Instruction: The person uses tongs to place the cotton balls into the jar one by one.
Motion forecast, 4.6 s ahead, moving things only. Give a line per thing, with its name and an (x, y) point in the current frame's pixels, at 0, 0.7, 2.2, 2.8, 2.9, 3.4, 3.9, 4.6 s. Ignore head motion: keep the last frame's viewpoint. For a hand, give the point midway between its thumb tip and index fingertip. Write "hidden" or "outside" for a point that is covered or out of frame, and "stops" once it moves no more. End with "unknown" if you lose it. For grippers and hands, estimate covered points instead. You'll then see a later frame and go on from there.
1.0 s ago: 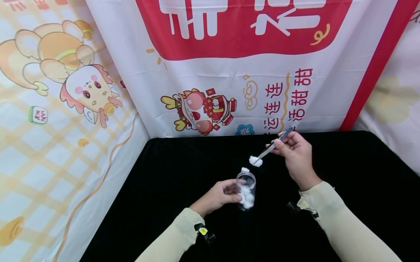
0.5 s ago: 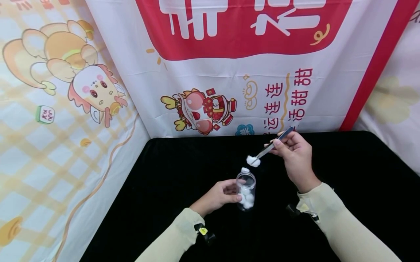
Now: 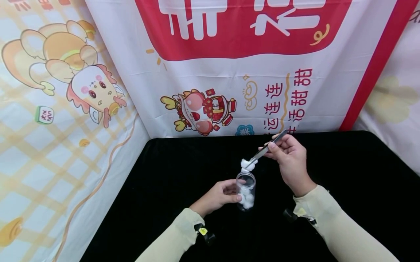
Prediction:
metal tweezers: (265, 150) (261, 154) (260, 158) stops
white cotton ball: (247, 165) (244, 171) (246, 177) stops
right hand: (267, 141) (261, 145) (259, 149) (258, 151) stops

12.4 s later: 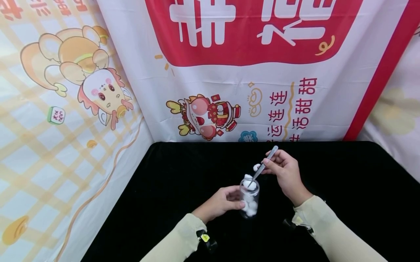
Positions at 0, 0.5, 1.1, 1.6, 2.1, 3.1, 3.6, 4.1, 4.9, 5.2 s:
metal tweezers: (263, 166) (263, 166) (263, 169) (262, 172) (263, 170) (272, 153) (271, 156) (268, 159) (270, 160) (273, 162)
white cotton ball: (250, 185) (250, 185) (249, 187) (249, 188) (249, 196) hidden hidden hidden hidden hidden
right hand: (261, 157) (262, 157) (262, 162) (261, 164) (263, 161) (274, 149) (271, 153) (266, 157) (270, 158) (273, 157)

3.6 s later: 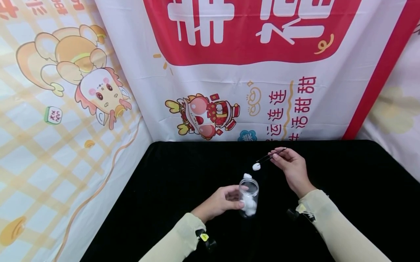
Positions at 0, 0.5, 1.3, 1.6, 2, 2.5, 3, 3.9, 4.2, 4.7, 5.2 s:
white cotton ball: (257, 167) (257, 167) (257, 167) (257, 168) (257, 170) (257, 165) (254, 162) (252, 169) (251, 173) (246, 187) (245, 197)
right hand: (270, 152) (265, 156) (270, 157) (272, 157) (275, 156) (279, 151) (278, 146) (277, 145) (275, 147) (267, 154) (268, 154)

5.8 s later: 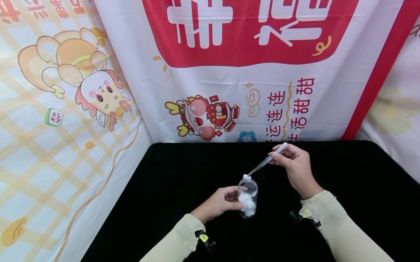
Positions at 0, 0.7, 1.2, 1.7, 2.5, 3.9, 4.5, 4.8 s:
metal tweezers: (267, 160) (266, 160) (262, 160) (262, 162) (260, 166) (262, 168) (247, 186) (248, 186)
right hand: (268, 151) (266, 153) (264, 155) (262, 158) (259, 163) (260, 163) (253, 169) (252, 185)

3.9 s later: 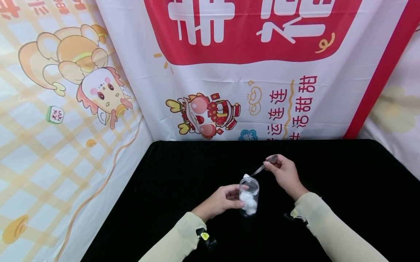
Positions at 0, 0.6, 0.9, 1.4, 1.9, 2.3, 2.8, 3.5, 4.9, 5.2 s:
metal tweezers: (263, 167) (248, 185) (249, 184) (258, 173) (265, 163) (267, 166) (262, 167) (265, 167) (266, 164) (268, 160)
white cotton ball: (247, 177) (245, 177) (245, 177) (245, 177) (245, 177) (245, 177) (245, 177) (247, 177) (248, 174) (250, 168)
right hand: (262, 161) (255, 168) (253, 183) (257, 171) (263, 160) (265, 163) (260, 163) (262, 164) (264, 159) (268, 154)

